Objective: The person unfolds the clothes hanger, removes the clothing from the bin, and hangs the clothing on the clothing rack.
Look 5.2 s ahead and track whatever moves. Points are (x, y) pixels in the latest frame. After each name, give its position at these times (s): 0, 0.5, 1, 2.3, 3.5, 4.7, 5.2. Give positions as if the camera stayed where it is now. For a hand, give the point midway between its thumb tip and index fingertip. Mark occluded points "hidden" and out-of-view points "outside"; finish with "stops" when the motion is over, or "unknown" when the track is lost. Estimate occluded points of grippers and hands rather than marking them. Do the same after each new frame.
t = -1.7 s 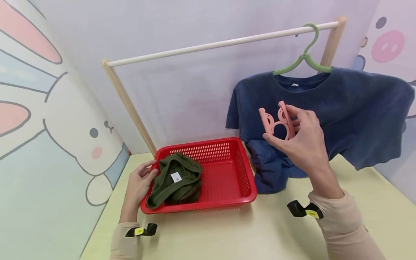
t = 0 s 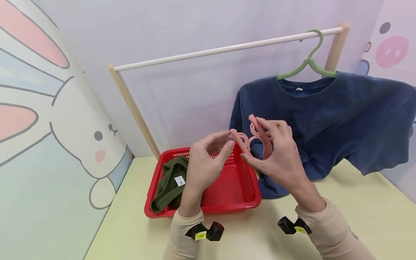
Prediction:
pink folding clothes hanger: (255, 141) (250, 145) (243, 161) (232, 156) (239, 141) (239, 140) (236, 137)
left hand: (233, 140) (236, 143) (235, 146) (209, 137) (203, 137) (223, 154) (221, 152)
right hand: (252, 138) (245, 143) (250, 145) (267, 143) (275, 144) (274, 145) (269, 150)

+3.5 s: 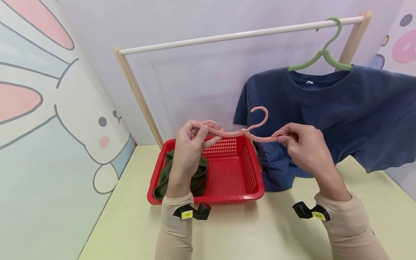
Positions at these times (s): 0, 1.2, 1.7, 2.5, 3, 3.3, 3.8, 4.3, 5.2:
pink folding clothes hanger: (245, 132) (245, 131) (243, 129) (241, 132) (237, 131) (228, 130) (218, 126) (213, 119) (216, 122)
left hand: (209, 127) (229, 145) (227, 143) (224, 145) (220, 144) (211, 142) (203, 139) stops
right hand: (281, 137) (281, 138) (275, 143) (269, 143) (272, 139) (280, 133) (283, 136) (285, 138) (285, 143)

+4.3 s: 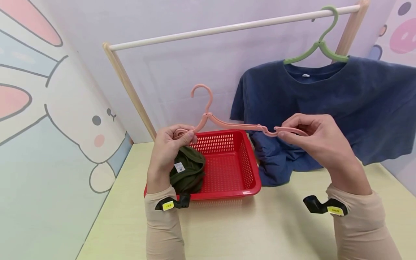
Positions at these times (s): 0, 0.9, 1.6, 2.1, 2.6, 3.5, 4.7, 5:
pink folding clothes hanger: (208, 116) (210, 119) (225, 124) (227, 123) (227, 120) (234, 115) (248, 107) (247, 107)
left hand: (194, 132) (196, 135) (208, 137) (202, 132) (199, 129) (182, 120) (197, 140) (196, 137)
right hand: (281, 133) (281, 138) (273, 143) (276, 143) (275, 141) (285, 135) (299, 126) (296, 129)

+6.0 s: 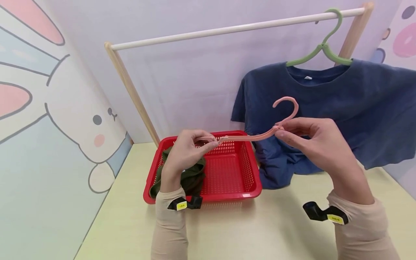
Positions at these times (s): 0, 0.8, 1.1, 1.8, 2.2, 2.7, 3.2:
pink folding clothes hanger: (276, 129) (285, 130) (290, 128) stops
olive green T-shirt: (187, 176) (187, 176) (187, 176) (187, 176) (187, 176) (176, 178) (174, 175)
left hand: (217, 144) (223, 135) (215, 130) (170, 159) (160, 186) (156, 194) (153, 162)
right hand: (280, 131) (286, 131) (293, 127) (300, 125) stops

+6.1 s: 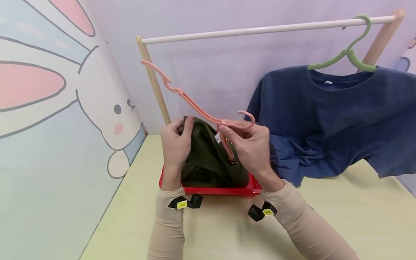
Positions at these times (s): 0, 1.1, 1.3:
pink folding clothes hanger: (222, 123) (229, 109) (238, 101)
olive green T-shirt: (208, 157) (209, 150) (213, 148)
left hand: (193, 124) (166, 117) (173, 118)
right hand: (221, 124) (229, 111) (237, 103)

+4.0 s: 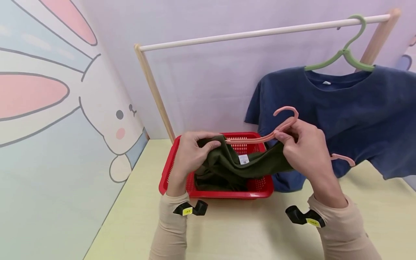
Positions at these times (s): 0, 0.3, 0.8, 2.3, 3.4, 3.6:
pink folding clothes hanger: (276, 133) (273, 133) (270, 133) (256, 140) (266, 132) (267, 131)
left hand: (222, 141) (225, 141) (225, 140) (237, 143) (214, 143) (211, 142)
right hand: (280, 132) (277, 132) (274, 132) (259, 141) (269, 131) (269, 130)

